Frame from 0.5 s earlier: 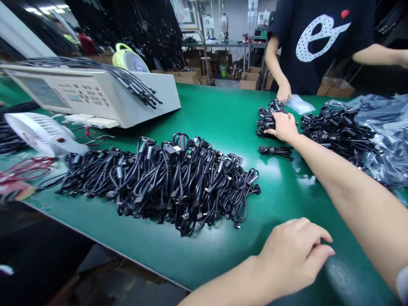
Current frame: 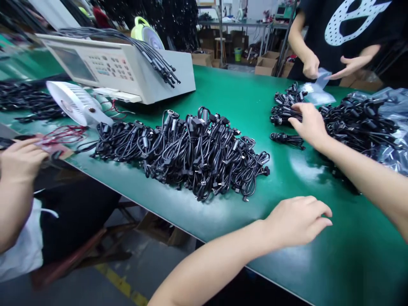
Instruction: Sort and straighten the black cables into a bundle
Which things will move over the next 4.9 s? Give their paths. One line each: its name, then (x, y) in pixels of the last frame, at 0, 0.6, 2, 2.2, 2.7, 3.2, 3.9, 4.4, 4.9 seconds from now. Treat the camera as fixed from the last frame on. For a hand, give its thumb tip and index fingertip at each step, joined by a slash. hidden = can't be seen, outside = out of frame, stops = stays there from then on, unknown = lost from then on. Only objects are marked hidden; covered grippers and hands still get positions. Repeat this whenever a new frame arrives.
bundle of coiled black cables: hidden (333, 206) (331, 223) (331, 223) (334, 243) (333, 242) (370, 223) (366, 219) (378, 242)
left hand: (336, 227)/(330, 219) (335, 215)/(326, 199) (331, 212)/(322, 199) (331, 212)/(323, 198) (338, 224)/(329, 213) (338, 225)/(331, 213) (354, 253)/(337, 247) (336, 236)/(326, 233) (275, 188)/(278, 173)
right hand: (284, 122)/(286, 111) (344, 199)/(334, 186) (323, 245)/(320, 237) (325, 247)/(320, 237) (327, 235)/(316, 236) (326, 236)/(316, 237) (369, 213)/(361, 213) (365, 216)/(364, 216) (344, 224)/(334, 224)

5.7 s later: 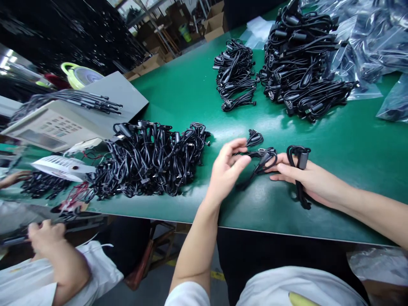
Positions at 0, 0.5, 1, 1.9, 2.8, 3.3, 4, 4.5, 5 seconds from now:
bundle of coiled black cables: (300, 173) (292, 184) (284, 176) (310, 166) (327, 146) (316, 155) (297, 173) (296, 174) (298, 181)
coiled black cable: (258, 163) (272, 164) (266, 161) (291, 160) hidden hidden hidden hidden hidden
coiled black cable: (252, 139) (252, 139) (252, 139) (252, 139) (252, 139) (243, 144) (257, 159) (257, 161) (261, 159)
left hand: (252, 158)/(249, 142) (269, 162)/(262, 154) (267, 160)/(257, 161) (268, 163)/(266, 156) (281, 178)/(277, 177) (244, 149)/(241, 146) (255, 153)/(250, 155) (257, 156)/(250, 152) (258, 156)/(245, 149)
right hand: (274, 165)/(266, 166) (268, 177)/(265, 181) (271, 180)/(269, 180) (283, 158)/(280, 163) (302, 145)/(307, 141) (289, 154)/(288, 153) (274, 174)/(284, 175) (274, 175)/(284, 176) (287, 179)/(283, 178)

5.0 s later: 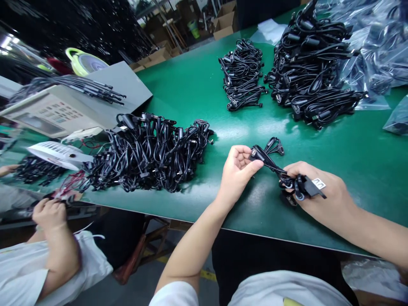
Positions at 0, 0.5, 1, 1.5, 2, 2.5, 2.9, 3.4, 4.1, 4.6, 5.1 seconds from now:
bundle of coiled black cables: (302, 187) (296, 183) (300, 180) (329, 157) (325, 152) (334, 153) (321, 163) (304, 175) (299, 179) (308, 172) (298, 180)
coiled black cable: (268, 162) (270, 164) (280, 171) (309, 160) (307, 156) hidden hidden hidden hidden hidden hidden
coiled black cable: (273, 147) (273, 147) (273, 147) (273, 147) (273, 147) (273, 147) (263, 158) (265, 161) (263, 167) (270, 157) (276, 173)
left hand: (264, 159)/(250, 151) (262, 162)/(259, 152) (270, 168)/(271, 156) (305, 204)/(293, 200) (292, 189)/(279, 190) (274, 166)/(266, 146) (270, 161)/(265, 156) (265, 157)/(262, 152) (261, 158)/(263, 156) (259, 160)/(253, 144) (277, 173)/(268, 162)
right hand: (291, 185)/(287, 183) (286, 187)/(284, 184) (276, 181)/(277, 176) (306, 146)/(308, 145) (306, 143)/(309, 143) (299, 158)/(312, 152) (292, 157)/(289, 153) (279, 177)/(278, 170) (276, 183)/(276, 179) (282, 173)/(282, 168) (277, 185)/(277, 177)

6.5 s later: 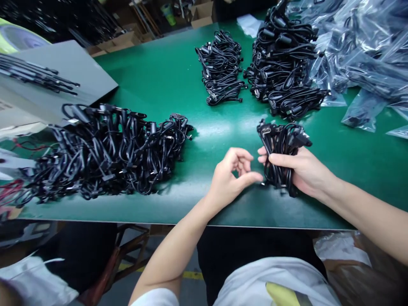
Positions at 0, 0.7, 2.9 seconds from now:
bundle of coiled black cables: (282, 155) (293, 149) (300, 152)
left hand: (266, 177)/(252, 158) (275, 185)/(269, 166) (280, 175)/(268, 155)
right hand: (266, 157)/(262, 151) (274, 147)/(275, 139) (313, 143)/(297, 150)

